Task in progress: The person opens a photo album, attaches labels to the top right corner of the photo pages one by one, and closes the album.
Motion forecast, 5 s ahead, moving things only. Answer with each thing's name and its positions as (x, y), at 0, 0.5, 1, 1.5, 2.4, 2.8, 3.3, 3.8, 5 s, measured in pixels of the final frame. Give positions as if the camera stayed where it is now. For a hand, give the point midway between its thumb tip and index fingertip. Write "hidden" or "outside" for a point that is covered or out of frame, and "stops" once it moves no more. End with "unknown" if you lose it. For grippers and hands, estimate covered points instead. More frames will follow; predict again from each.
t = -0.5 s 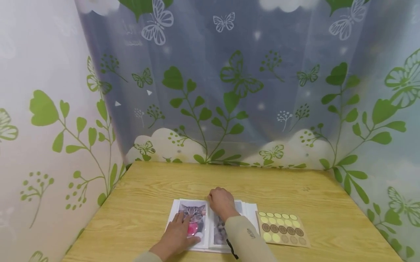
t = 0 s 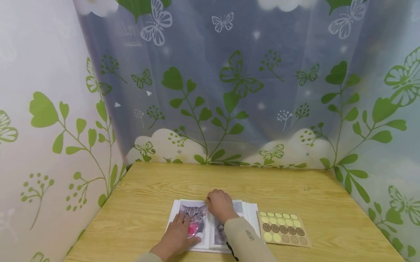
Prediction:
right hand: (207, 197) (205, 201) (204, 204) (201, 207) unknown

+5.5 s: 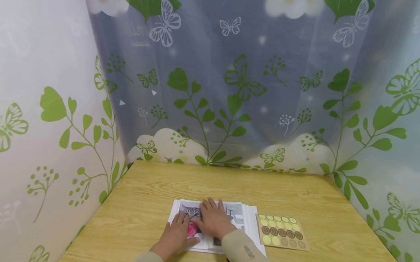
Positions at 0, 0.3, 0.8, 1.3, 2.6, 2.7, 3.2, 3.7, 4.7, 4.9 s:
left hand: (196, 222) (196, 222) (197, 222) (196, 221) (199, 216) (201, 216) (209, 217) (220, 216) (249, 221) (253, 224)
right hand: (197, 207) (196, 208) (199, 209) (205, 214) (228, 213) (229, 212) (246, 211) (265, 213) (300, 224) (302, 227)

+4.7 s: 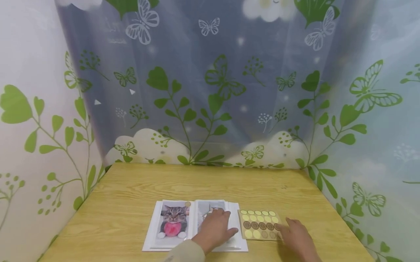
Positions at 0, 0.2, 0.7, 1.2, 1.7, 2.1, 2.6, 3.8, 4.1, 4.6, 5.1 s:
sheet of round stickers: (262, 225) (262, 225) (262, 225) (262, 225) (261, 218) (259, 212) (257, 210) (256, 205) (254, 204) (248, 204) (245, 202)
left hand: (231, 218) (235, 219) (239, 222) (240, 224) (243, 216) (242, 209) (240, 205) (247, 206) stops
right hand: (278, 216) (281, 219) (279, 220) (278, 225) (278, 218) (276, 214) (275, 214) (272, 210) (270, 209) (258, 208) (248, 209)

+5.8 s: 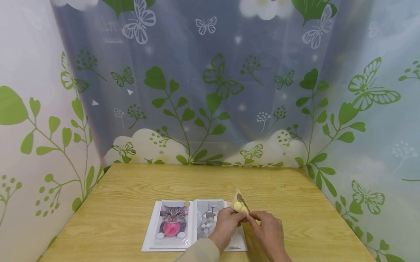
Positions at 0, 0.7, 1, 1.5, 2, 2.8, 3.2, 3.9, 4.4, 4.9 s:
sheet of round stickers: (241, 202) (242, 202) (245, 204) (250, 210) (260, 224) (270, 226) stops
round tan sticker: hidden hidden (250, 216) (262, 214) (266, 214) (260, 215) (254, 215) (248, 213) (243, 212) (239, 209)
left hand: (244, 208) (244, 209) (244, 208) (243, 210) (252, 221) (244, 216) (233, 211) (215, 215) (213, 220) (212, 223)
right hand: (246, 211) (248, 211) (251, 211) (262, 208) (266, 207) (261, 210) (257, 211) (249, 209) (245, 207) (241, 205)

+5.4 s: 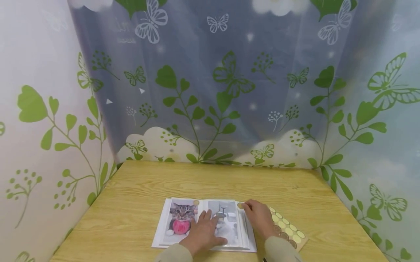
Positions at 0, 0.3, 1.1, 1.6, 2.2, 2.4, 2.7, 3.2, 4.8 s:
round tan sticker: (240, 205) (236, 201) (232, 201) (229, 204) (229, 205) hidden hidden hidden hidden
right hand: (241, 201) (237, 198) (232, 197) (228, 200) (228, 202) (228, 203) (227, 203) (227, 204) (224, 207)

